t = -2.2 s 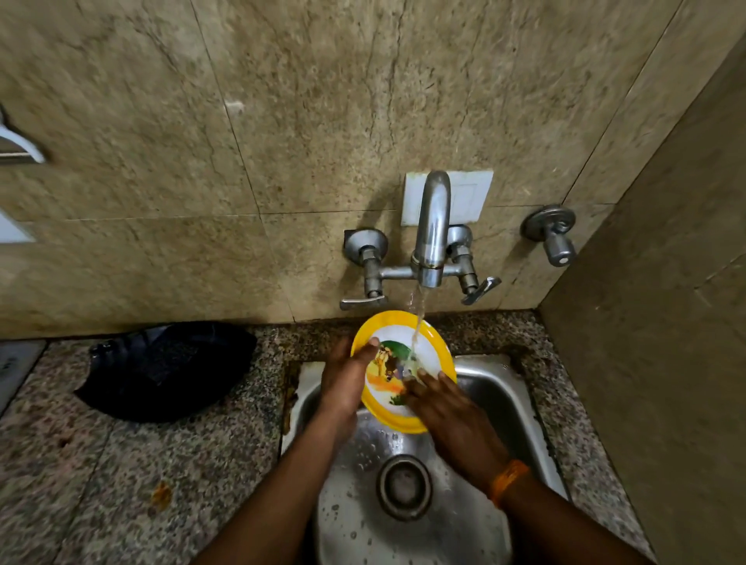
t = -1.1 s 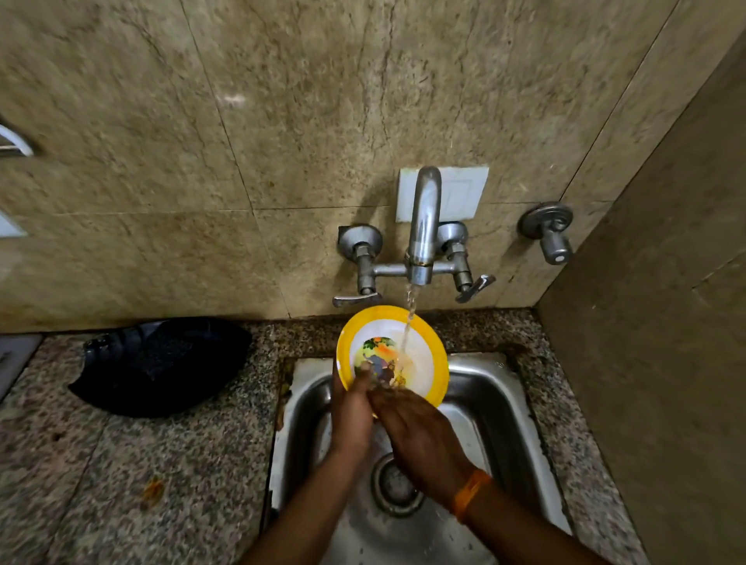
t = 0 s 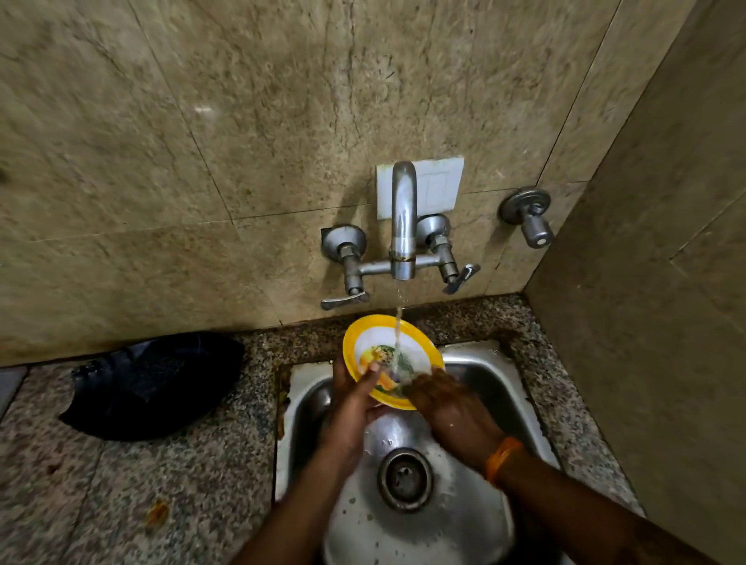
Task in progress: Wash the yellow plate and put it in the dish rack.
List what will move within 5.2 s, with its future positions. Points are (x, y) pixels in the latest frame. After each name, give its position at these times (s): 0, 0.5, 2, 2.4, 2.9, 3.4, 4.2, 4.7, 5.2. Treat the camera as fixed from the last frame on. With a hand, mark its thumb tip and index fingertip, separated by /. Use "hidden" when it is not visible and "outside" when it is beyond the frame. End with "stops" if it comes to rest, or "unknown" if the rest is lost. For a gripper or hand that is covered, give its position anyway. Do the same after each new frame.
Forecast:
yellow-rimmed round plate with white underside: (393, 362) (379, 384) (388, 383) (414, 384) (408, 372) (401, 366) (376, 345) (389, 365) (388, 369)
left hand: (378, 364)/(365, 350) (334, 353)/(361, 361) (372, 360)/(385, 352) (395, 324)/(395, 337) (336, 351)/(374, 351) (373, 345)/(380, 340) (345, 352)/(356, 346) (343, 364)/(355, 355) (349, 361)/(356, 348)
right hand: (435, 405)/(408, 385) (418, 415)/(403, 407) (394, 370)/(393, 331) (435, 340)/(424, 365) (472, 331)/(450, 358) (411, 340)/(434, 315) (386, 379)/(402, 333) (412, 326)/(420, 316) (388, 320)/(399, 319)

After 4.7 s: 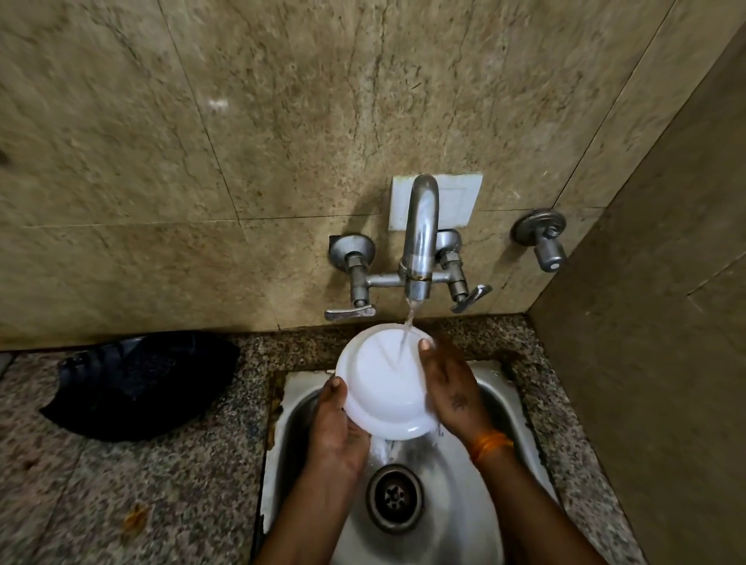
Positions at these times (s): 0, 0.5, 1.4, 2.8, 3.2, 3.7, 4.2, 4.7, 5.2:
yellow-rimmed round plate with white underside: (389, 381) (389, 386) (387, 393) (398, 443) (321, 457) outside outside outside outside
left hand: (342, 376)/(355, 367) (349, 374)/(357, 360) (359, 399)/(366, 388) (355, 471)/(383, 413) (298, 500)/(288, 436) outside outside outside outside
right hand: (418, 344)/(424, 332) (392, 335)/(403, 334) (429, 406)/(419, 385) (449, 446)/(423, 403) (386, 448)/(363, 404) outside outside outside outside

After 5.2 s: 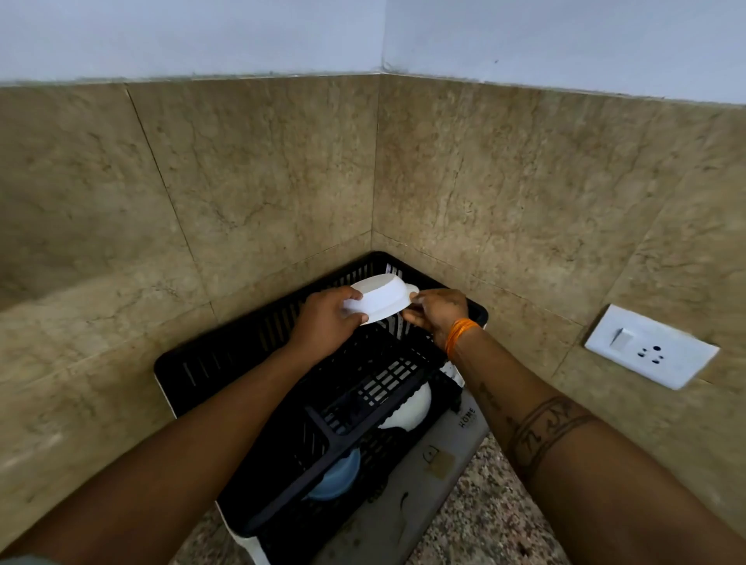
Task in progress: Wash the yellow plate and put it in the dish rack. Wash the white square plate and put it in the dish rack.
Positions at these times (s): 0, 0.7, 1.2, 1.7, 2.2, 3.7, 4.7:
left hand: (363, 321)/(358, 303) (422, 521)/(423, 503) outside outside outside outside outside
right hand: (412, 299)/(409, 303) (512, 503)/(503, 510) outside outside outside outside outside

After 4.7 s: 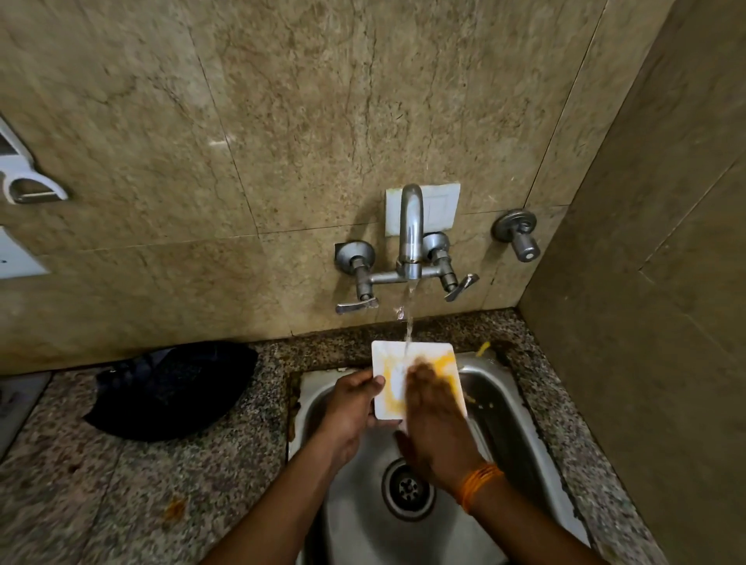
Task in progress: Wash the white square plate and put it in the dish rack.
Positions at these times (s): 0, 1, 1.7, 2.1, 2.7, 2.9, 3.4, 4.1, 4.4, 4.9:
white square plate: (416, 380) (382, 416) (391, 416) (413, 390) (405, 391) (410, 397) (416, 404) (431, 377) (419, 403) (407, 374)
left hand: (379, 381)/(391, 375) (355, 413)/(360, 409) (349, 395)/(372, 402) (367, 369)/(379, 370) (370, 377)/(384, 375) (377, 379)/(392, 378) (372, 367)/(378, 361) (440, 433)/(422, 375) (418, 375)/(385, 338) (379, 367)/(386, 363)
right hand: (397, 450)/(409, 382) (415, 446)/(399, 430) (417, 447)/(405, 434) (380, 454)/(383, 401) (394, 414)/(400, 363) (412, 404)/(417, 354) (440, 391)/(439, 371) (455, 383)/(458, 367) (439, 394)/(435, 373) (416, 393)/(423, 354)

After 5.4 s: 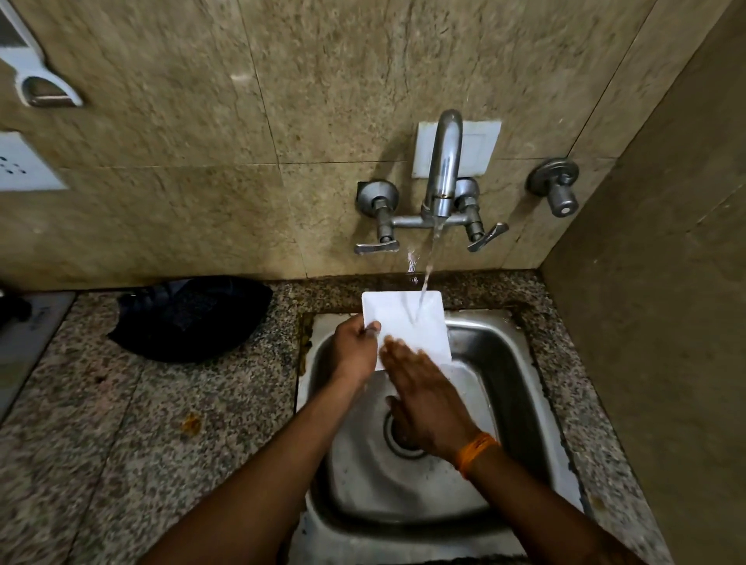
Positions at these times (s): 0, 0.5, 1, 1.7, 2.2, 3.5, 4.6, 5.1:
white square plate: (406, 330) (418, 339) (408, 346) (418, 343) (434, 324) (399, 307) (428, 355) (415, 334)
left hand: (381, 322)/(389, 322) (387, 320)/(398, 329) (387, 347)/(396, 333) (402, 326)/(412, 322) (404, 273)/(397, 276) (367, 313)/(379, 313) (407, 361)/(421, 339) (396, 347)/(404, 322)
right hand: (399, 396)/(395, 345) (435, 365)/(426, 343) (421, 330)/(438, 303) (435, 330)/(433, 318) (456, 330)/(450, 317) (405, 341)/(424, 296) (420, 321)/(466, 302) (404, 330)/(442, 294)

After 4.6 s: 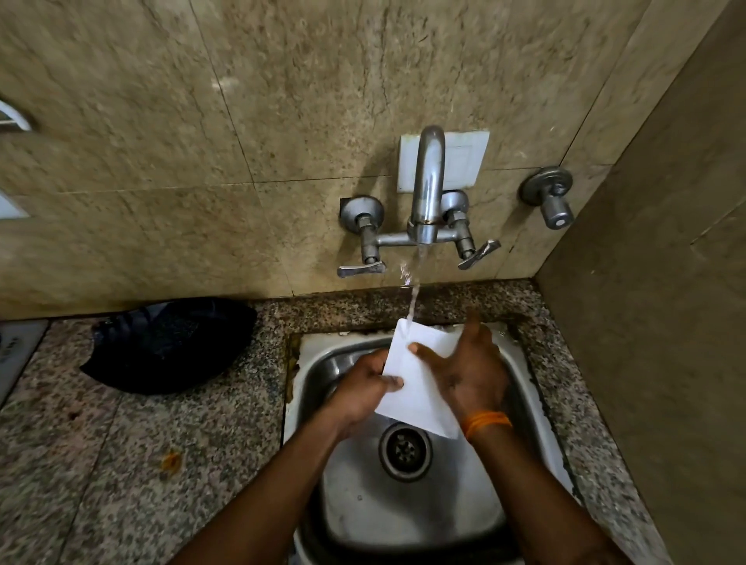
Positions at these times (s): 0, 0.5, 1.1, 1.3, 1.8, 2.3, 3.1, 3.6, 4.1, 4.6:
white square plate: (421, 379) (406, 357) (407, 347) (413, 357) (423, 377) (407, 403) outside outside outside outside
left hand: (398, 386)/(413, 362) (387, 371)/(394, 343) (370, 353)/(379, 329) (373, 364)/(383, 331) (384, 373)/(387, 345) (359, 397)/(353, 416) outside outside outside outside
right hand: (411, 343)/(459, 320) (394, 354)/(434, 313) (478, 259)/(489, 230) (469, 273)/(483, 229) (474, 363)/(461, 350) (456, 398)/(443, 378) outside outside outside outside

